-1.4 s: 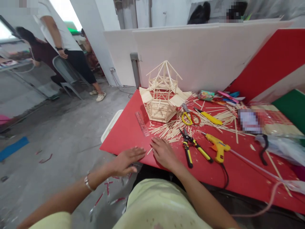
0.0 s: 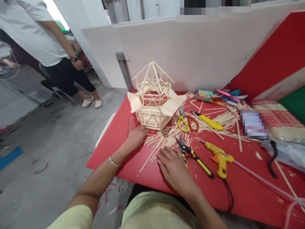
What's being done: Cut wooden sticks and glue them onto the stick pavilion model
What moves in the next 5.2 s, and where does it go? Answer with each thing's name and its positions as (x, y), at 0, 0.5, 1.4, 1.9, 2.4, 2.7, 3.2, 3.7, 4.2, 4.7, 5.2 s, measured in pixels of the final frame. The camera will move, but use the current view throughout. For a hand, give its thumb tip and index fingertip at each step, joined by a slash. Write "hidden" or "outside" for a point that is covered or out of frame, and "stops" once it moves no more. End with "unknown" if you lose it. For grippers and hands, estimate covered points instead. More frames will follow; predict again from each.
short cut wooden stick pieces: hidden (159, 138) (161, 141) (162, 142) (161, 142) (160, 142) (160, 144) (159, 144) (164, 140) (168, 139) (166, 140)
left hand: (147, 135)/(147, 136) (158, 140)/(159, 139) (162, 144)/(161, 144) (161, 145)/(162, 147) (160, 143)/(160, 146) (159, 143)/(159, 146) (160, 143)/(158, 147) (161, 142)/(161, 145) (166, 140)/(164, 143) (168, 138)/(167, 141) (165, 139)/(164, 142)
right hand: (161, 160)/(156, 155) (162, 140)/(159, 137) (167, 142)/(162, 141) (166, 145)/(161, 142) (163, 145)/(162, 139) (160, 147)/(160, 138) (161, 148)/(158, 139) (164, 146)/(159, 137) (167, 143)/(163, 137) (171, 143)/(168, 135) (168, 143)/(165, 137)

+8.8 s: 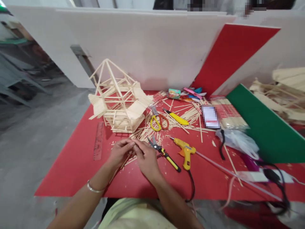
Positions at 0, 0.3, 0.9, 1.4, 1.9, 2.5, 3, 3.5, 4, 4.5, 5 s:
short cut wooden stick pieces: (134, 143) (136, 143) (134, 145) (138, 141) (140, 137) (144, 135) (142, 137) (145, 135) (144, 135) stops
left hand: (135, 143)/(134, 145) (136, 145)/(134, 144) (133, 145)/(133, 145) (139, 142)/(138, 140) (141, 139)/(141, 139) (143, 136)/(143, 138) (143, 137)/(144, 140) (143, 137)/(144, 136) (143, 137)/(143, 134) (143, 136)/(144, 138) (143, 137)/(145, 140)
right hand: (137, 146)/(131, 139) (138, 147)/(132, 141) (137, 147)/(132, 141) (140, 145)/(136, 137) (141, 143)/(138, 134) (145, 139)/(142, 132) (145, 139)/(141, 134) (147, 139)/(144, 133) (148, 138)/(144, 136) (147, 139)/(142, 136) (146, 140)/(141, 135)

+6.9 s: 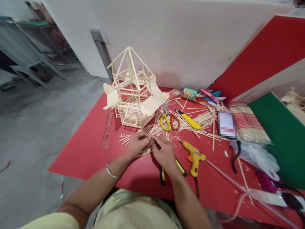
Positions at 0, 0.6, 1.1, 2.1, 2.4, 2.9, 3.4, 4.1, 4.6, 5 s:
right hand: (153, 141)/(148, 135) (154, 141)/(150, 135) (154, 140)/(150, 134) (153, 140)/(151, 135) (153, 140)/(153, 136) (152, 140)/(152, 138) (152, 141)/(150, 142) stops

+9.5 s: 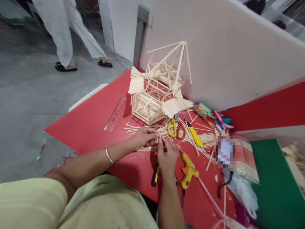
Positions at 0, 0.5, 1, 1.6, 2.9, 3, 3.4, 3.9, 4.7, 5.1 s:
left hand: (161, 134)/(159, 137) (159, 133)/(158, 138) (158, 133)/(158, 138) (161, 134)/(161, 137) (162, 137)/(160, 141) (162, 137)/(160, 141) (163, 135)/(159, 142) (163, 136)/(159, 139) (160, 137)/(157, 139) (157, 139)/(157, 143)
right hand: (160, 141)/(158, 138) (159, 143)/(157, 139) (160, 142)/(157, 139) (162, 141)/(158, 140) (166, 143)/(162, 147) (166, 143)/(163, 147) (166, 140)/(160, 145) (165, 140)/(160, 147) (163, 143)/(158, 145) (162, 144)/(160, 141)

